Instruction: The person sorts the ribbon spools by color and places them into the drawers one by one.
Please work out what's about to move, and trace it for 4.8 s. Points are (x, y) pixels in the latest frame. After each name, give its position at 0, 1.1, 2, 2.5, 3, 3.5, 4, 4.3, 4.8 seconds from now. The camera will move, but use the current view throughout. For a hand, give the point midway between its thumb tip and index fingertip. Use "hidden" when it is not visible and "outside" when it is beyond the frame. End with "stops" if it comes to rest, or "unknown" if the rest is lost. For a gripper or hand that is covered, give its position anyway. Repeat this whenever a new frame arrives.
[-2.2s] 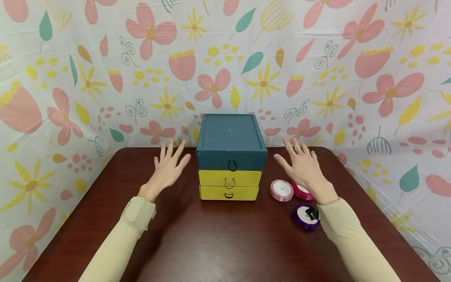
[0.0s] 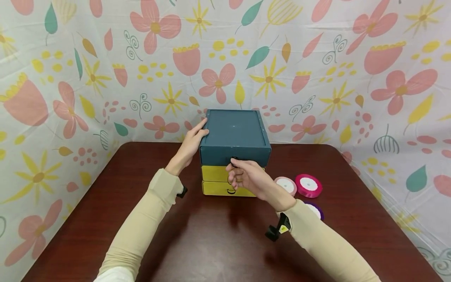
teal drawer: (235, 157) (236, 167) (236, 180) (237, 185) stops
right hand: (236, 166) (239, 184) (241, 200) (240, 207) (238, 224) (294, 171) (285, 166) (281, 178) (281, 185)

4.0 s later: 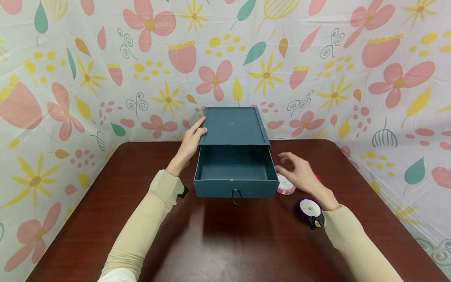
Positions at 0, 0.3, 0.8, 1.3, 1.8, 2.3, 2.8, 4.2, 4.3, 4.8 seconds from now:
light pink ribbon spool: (285, 184) (285, 184) (281, 183) (281, 183) (281, 176) (282, 165) (285, 153) (234, 162) (233, 163) (230, 163)
right hand: (285, 162) (280, 175) (281, 182) (280, 184) (281, 175) (284, 163) (288, 150) (234, 160) (234, 161) (231, 164)

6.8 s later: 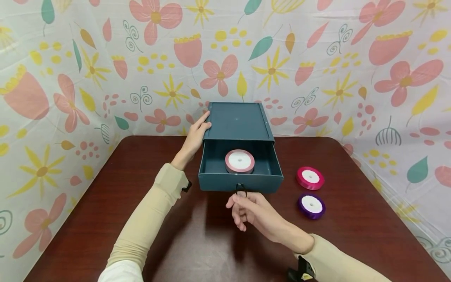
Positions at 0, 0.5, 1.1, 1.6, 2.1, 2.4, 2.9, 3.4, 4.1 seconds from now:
teal drawer: (241, 179) (241, 178) (241, 169) (240, 160) (240, 155) (239, 153) stops
right hand: (239, 203) (244, 195) (246, 184) (243, 172) (243, 165) (243, 162) (242, 159) (242, 157) (239, 161)

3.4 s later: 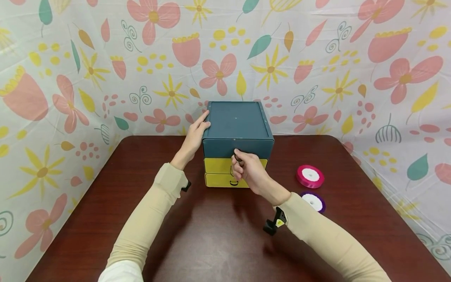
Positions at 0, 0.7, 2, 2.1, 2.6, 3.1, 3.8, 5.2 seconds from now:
yellow drawer: (228, 166) (228, 166) (236, 166) (236, 166) (236, 170) (237, 174) (237, 180) (237, 191)
right hand: (242, 156) (238, 160) (236, 172) (236, 172) (237, 176) (237, 182) (238, 190) (238, 205)

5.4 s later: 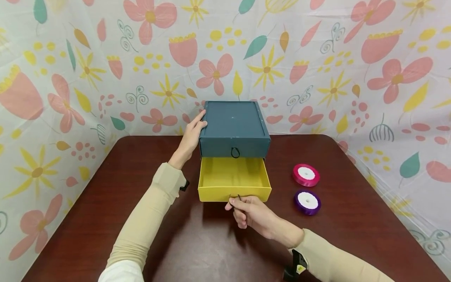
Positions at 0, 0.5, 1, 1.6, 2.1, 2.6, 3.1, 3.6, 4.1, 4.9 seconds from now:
magenta ribbon spool: (306, 175) (306, 175) (306, 175) (306, 175) (305, 174) (304, 173) (297, 167) (288, 166) (262, 171) (235, 173)
right hand: (235, 205) (234, 208) (238, 213) (304, 151) (304, 168) (304, 170) (296, 164) (287, 164) (261, 170) (236, 173)

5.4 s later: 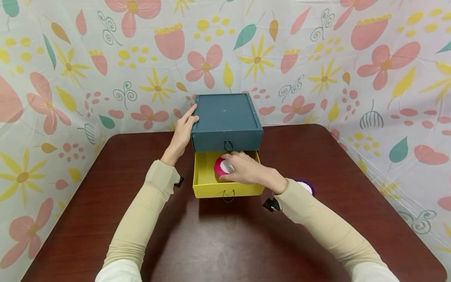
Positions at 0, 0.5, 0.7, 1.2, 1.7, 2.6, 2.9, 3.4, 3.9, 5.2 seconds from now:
yellow drawer: (228, 188) (228, 188) (228, 188) (228, 188) (228, 188) (228, 188) (229, 189) (229, 182) (228, 174) (227, 161)
right hand: (228, 169) (228, 169) (228, 169) (229, 168) (225, 191) (226, 205) (229, 199) (230, 193) (230, 182) (229, 168)

